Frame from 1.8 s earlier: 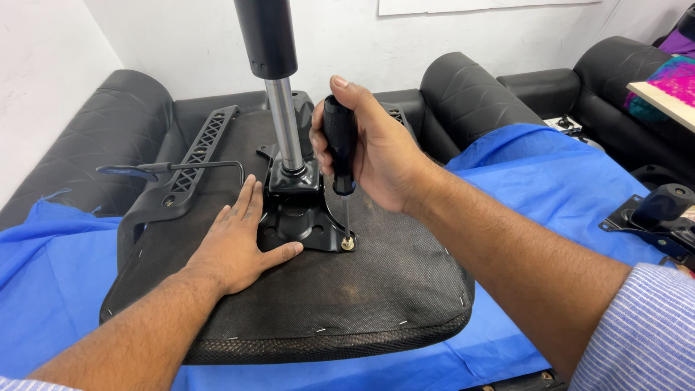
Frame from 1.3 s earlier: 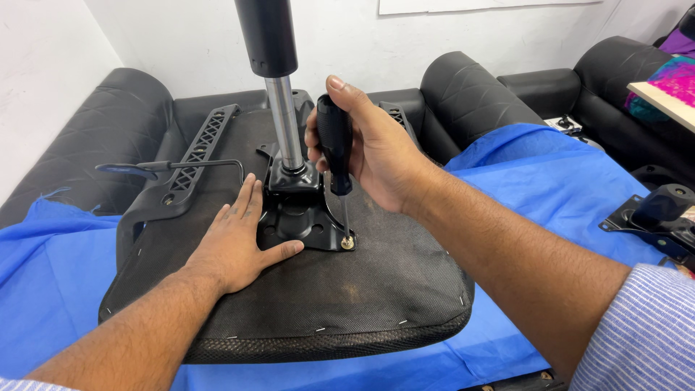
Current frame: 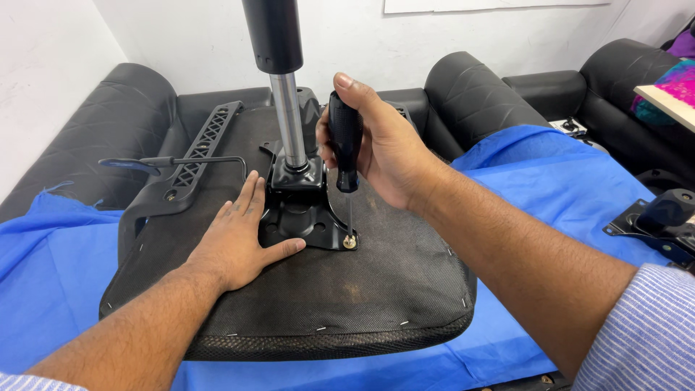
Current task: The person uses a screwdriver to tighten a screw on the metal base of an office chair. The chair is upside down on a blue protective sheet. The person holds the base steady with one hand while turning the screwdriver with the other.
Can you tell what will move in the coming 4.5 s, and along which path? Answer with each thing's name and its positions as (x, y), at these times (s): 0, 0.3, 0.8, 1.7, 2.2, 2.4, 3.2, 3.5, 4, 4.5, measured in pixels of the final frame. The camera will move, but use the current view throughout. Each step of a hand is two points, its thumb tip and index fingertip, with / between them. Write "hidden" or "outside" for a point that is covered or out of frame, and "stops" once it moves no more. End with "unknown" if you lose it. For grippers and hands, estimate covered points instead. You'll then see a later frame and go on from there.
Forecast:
black-handled screwdriver: (346, 159) (349, 160) (353, 155) (354, 157) (349, 154) (351, 157) (344, 154) (343, 150) (348, 151) (335, 147)
right hand: (348, 78)/(326, 126) (351, 77)/(328, 130) (358, 72)/(334, 121) (360, 70)/(334, 131) (353, 67)/(328, 123) (356, 71)/(335, 131) (342, 66)/(327, 129) (341, 65)/(320, 122) (349, 63)/(330, 123) (331, 64)/(316, 115)

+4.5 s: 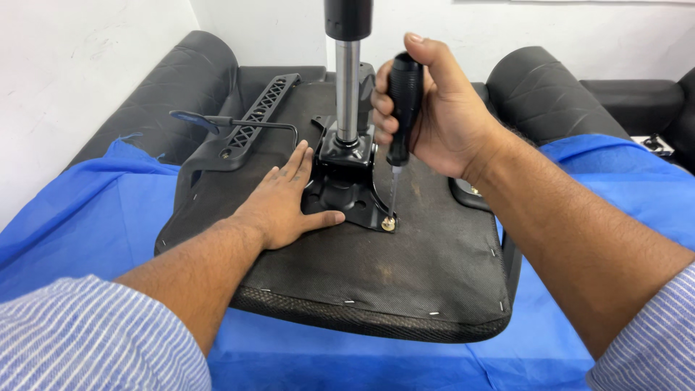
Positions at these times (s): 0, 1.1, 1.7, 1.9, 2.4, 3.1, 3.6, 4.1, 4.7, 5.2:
black-handled screwdriver: (402, 128) (424, 138) (397, 131) (404, 140) (401, 135) (410, 128) (403, 135) (407, 135) (404, 134) (413, 137)
right hand: (416, 40)/(387, 94) (450, 57)/(416, 99) (417, 39)/(381, 93) (425, 50)/(389, 105) (423, 46)/(388, 96) (440, 41)/(402, 93) (437, 49)/(393, 102) (447, 48)/(402, 102) (443, 50)/(396, 100) (450, 45)/(403, 104)

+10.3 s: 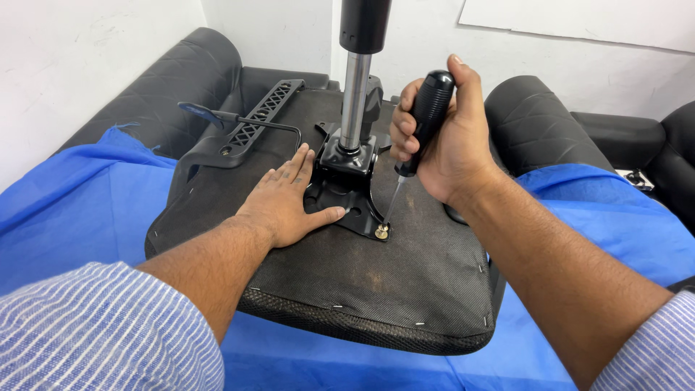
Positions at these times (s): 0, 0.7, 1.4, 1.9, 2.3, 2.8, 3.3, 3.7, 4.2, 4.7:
black-handled screwdriver: (417, 142) (405, 139) (402, 136) (401, 136) (394, 135) (393, 136) (395, 136) (401, 134) (398, 135) (393, 135)
right hand: (459, 55)/(407, 106) (440, 66)/(395, 114) (437, 71)/(390, 101) (399, 98)/(389, 103) (379, 123)/(382, 119) (380, 140)/(381, 126) (378, 147)/(381, 137) (389, 143)/(383, 118) (389, 144)/(387, 129) (381, 145)/(381, 139)

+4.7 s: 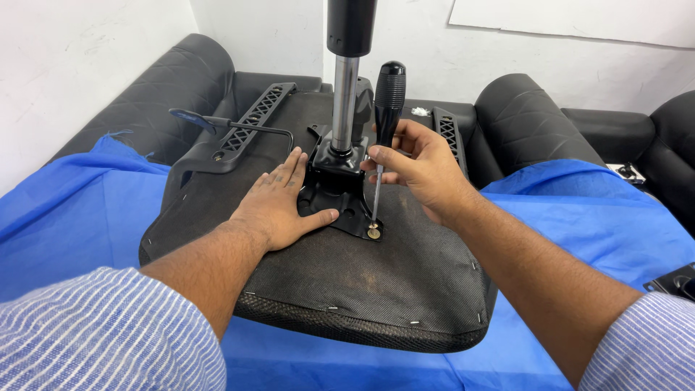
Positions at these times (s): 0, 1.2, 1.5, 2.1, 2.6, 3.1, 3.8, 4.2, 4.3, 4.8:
black-handled screwdriver: (383, 137) (384, 137) (381, 138) (383, 137) (381, 136) (393, 138) stops
right hand: (372, 147)/(372, 142) (366, 147)/(363, 139) (368, 148)/(366, 137) (371, 150)/(367, 131) (364, 152)/(363, 133) (377, 142)/(374, 139) (385, 146)/(384, 136) (388, 145)/(383, 132) (384, 143)/(385, 139) (387, 144)/(384, 134)

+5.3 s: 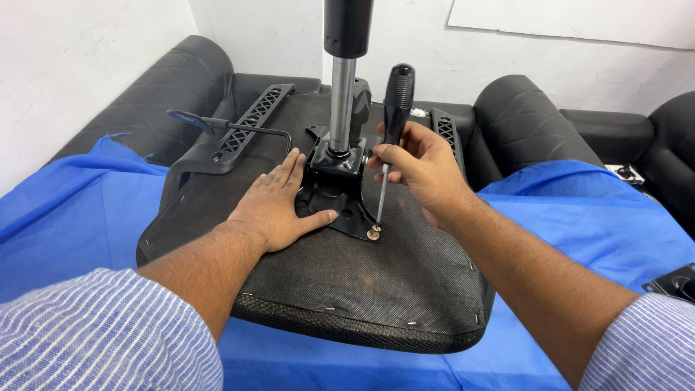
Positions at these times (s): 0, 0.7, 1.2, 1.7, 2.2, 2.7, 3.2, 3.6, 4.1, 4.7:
black-handled screwdriver: (391, 139) (401, 139) (399, 140) (402, 140) (402, 140) (404, 142) (405, 141) (402, 140) (406, 141) (408, 142)
right hand: (381, 148)/(379, 135) (390, 138)/(386, 127) (381, 139)/(385, 136) (385, 136)/(388, 132) (386, 137)/(395, 128) (387, 137)/(394, 132) (394, 137)/(395, 126) (385, 138)/(391, 129) (389, 137)/(394, 129) (394, 130)/(393, 130)

